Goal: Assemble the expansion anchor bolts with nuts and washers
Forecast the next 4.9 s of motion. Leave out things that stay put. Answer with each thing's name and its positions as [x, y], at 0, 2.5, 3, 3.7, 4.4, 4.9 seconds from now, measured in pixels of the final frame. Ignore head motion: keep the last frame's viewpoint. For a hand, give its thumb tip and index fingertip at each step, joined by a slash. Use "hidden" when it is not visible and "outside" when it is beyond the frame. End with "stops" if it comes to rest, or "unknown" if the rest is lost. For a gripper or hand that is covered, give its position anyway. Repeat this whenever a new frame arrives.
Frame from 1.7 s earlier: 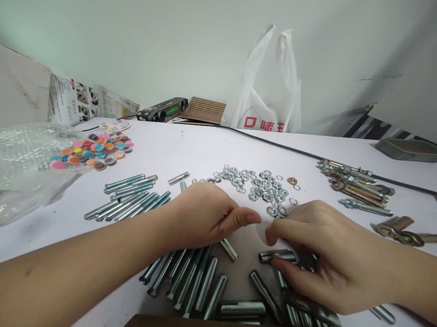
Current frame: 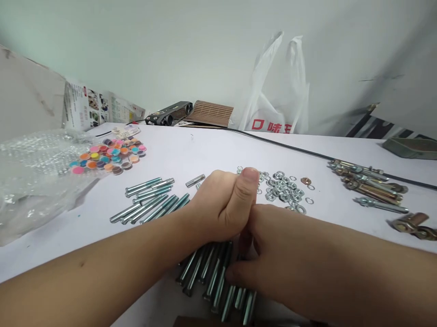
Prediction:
silver expansion sleeve: hidden [278, 228] [280, 190] [281, 184] [270, 185] [263, 193]
left hand: [266, 169]/[250, 217] [260, 206]/[251, 211] [259, 207]/[247, 211] [257, 206]/[255, 212] [258, 207]/[249, 213] [261, 208]/[248, 212]
right hand: [241, 255]/[234, 252] [288, 229]/[298, 230] [280, 198]/[276, 200] [279, 198]/[266, 197] [268, 199]/[268, 203] [301, 245]/[348, 252]

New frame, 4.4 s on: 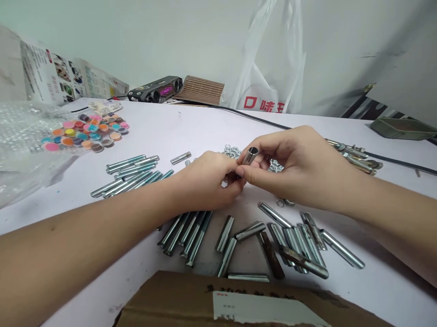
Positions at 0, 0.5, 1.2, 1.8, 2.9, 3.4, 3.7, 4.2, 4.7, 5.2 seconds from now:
silver expansion sleeve: [249, 158] [244, 169] [241, 164] stops
left hand: [238, 181]/[229, 188] [242, 182]/[230, 187] [247, 174]/[234, 182] stops
right hand: [245, 172]/[246, 176] [275, 214]/[314, 218] [271, 181]/[292, 184] [263, 184]/[279, 187] [257, 162]/[273, 172] [262, 173]/[271, 175] [263, 173]/[263, 170] [265, 175]/[269, 180] [264, 173]/[268, 177] [265, 172]/[266, 173]

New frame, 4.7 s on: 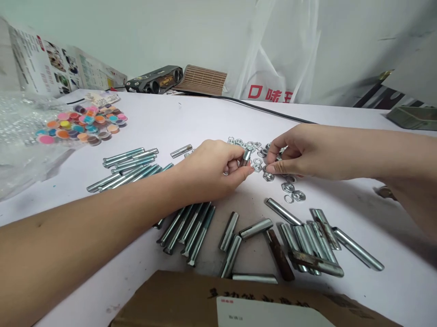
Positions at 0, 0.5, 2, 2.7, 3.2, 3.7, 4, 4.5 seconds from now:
silver expansion sleeve: [246, 156] [246, 157] [246, 159] [246, 160] [245, 160] [244, 164] [241, 164] [244, 162]
small silver washer: [268, 166] [267, 166] [248, 144] [248, 153] [248, 154] hidden hidden hidden
left hand: [251, 170]/[235, 177] [251, 171]/[235, 177] [251, 171]/[231, 177] [251, 171]/[231, 179] [250, 171]/[232, 180] [246, 172]/[230, 180] [243, 171]/[236, 180] [250, 171]/[244, 178]
right hand: [270, 166]/[274, 171] [271, 166]/[272, 167] [248, 146]/[255, 149] [257, 144]/[270, 160] [254, 152]/[249, 151] [253, 150]/[256, 149] [248, 156]/[254, 152] [247, 157]/[243, 158]

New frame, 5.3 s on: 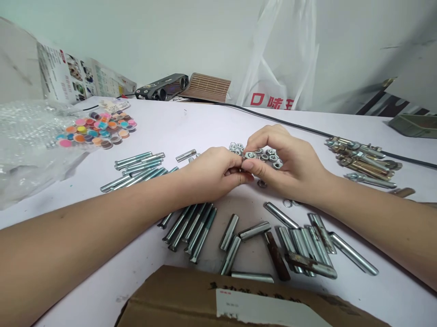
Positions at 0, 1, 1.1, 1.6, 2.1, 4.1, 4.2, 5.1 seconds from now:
silver expansion sleeve: hidden [246, 165] [247, 169] [245, 165] hidden [383, 169] stops
silver hex nut: [250, 155] [250, 157] [252, 162] [248, 157] [244, 160] [355, 168] stops
left hand: [248, 176]/[236, 186] [252, 178]/[234, 187] [252, 178]/[233, 187] [253, 178]/[232, 186] [246, 175]/[240, 188] [252, 157]/[247, 166] [250, 153]/[245, 169] [220, 113]/[229, 163]
right hand: [245, 169]/[247, 156] [270, 155]/[246, 154] [281, 149]/[259, 167] [291, 138]/[272, 163] [243, 169]/[247, 160] [344, 154]/[381, 143] unknown

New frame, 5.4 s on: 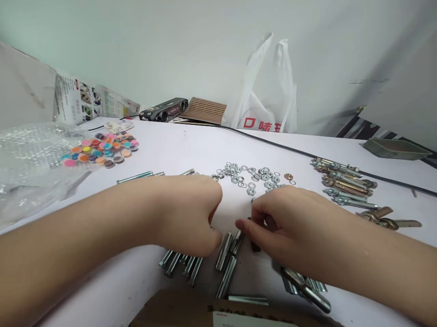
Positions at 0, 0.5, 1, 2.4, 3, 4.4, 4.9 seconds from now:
silver anchor bolt: hidden hidden [228, 193] [241, 190] [242, 184] [240, 187] [241, 188]
silver expansion sleeve: [238, 242] [247, 246] [245, 195] [247, 178] [239, 193] stops
left hand: [216, 228]/[199, 234] [211, 240]/[199, 248] [238, 195]/[207, 203] [244, 199]/[231, 199] [244, 204]/[235, 199] [245, 203]/[233, 200] [245, 202]/[231, 202]
right hand: [246, 220]/[277, 243] [243, 246]/[274, 264] [252, 206]/[265, 214] [247, 184]/[246, 172] [249, 180]/[254, 188] [245, 182]/[249, 190] [249, 187]/[259, 192]

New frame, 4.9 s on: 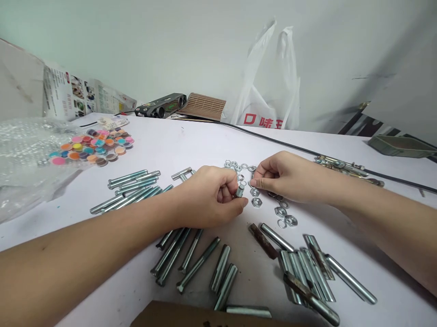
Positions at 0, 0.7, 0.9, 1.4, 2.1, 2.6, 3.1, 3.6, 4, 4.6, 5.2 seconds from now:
small silver washer: [253, 182] [253, 179] [249, 179] [240, 191] [239, 194] [242, 194] [239, 189] [238, 185] [238, 186] [237, 186] hidden
silver hex nut: [255, 192] [255, 192] [255, 192] [255, 192] [254, 192] [242, 185] [240, 185] [239, 181] [239, 182] [239, 183] [245, 178]
left hand: [244, 203]/[230, 202] [244, 204]/[227, 202] [244, 203]/[229, 202] [244, 203]/[237, 202] [244, 205]/[226, 202] [245, 202]/[237, 201] [243, 196]/[231, 199] [244, 197]/[224, 197] [243, 196]/[224, 197] [244, 198]/[225, 196] [251, 208]/[236, 199]
right hand: [249, 186]/[259, 192] [254, 180]/[261, 187] [247, 177]/[252, 188] [244, 188]/[241, 194] [252, 195]/[264, 201] [234, 188]/[246, 193] [243, 180]/[237, 180] [285, 151]/[298, 197] [285, 152]/[302, 202] [272, 164]/[269, 198] [246, 181]/[242, 178]

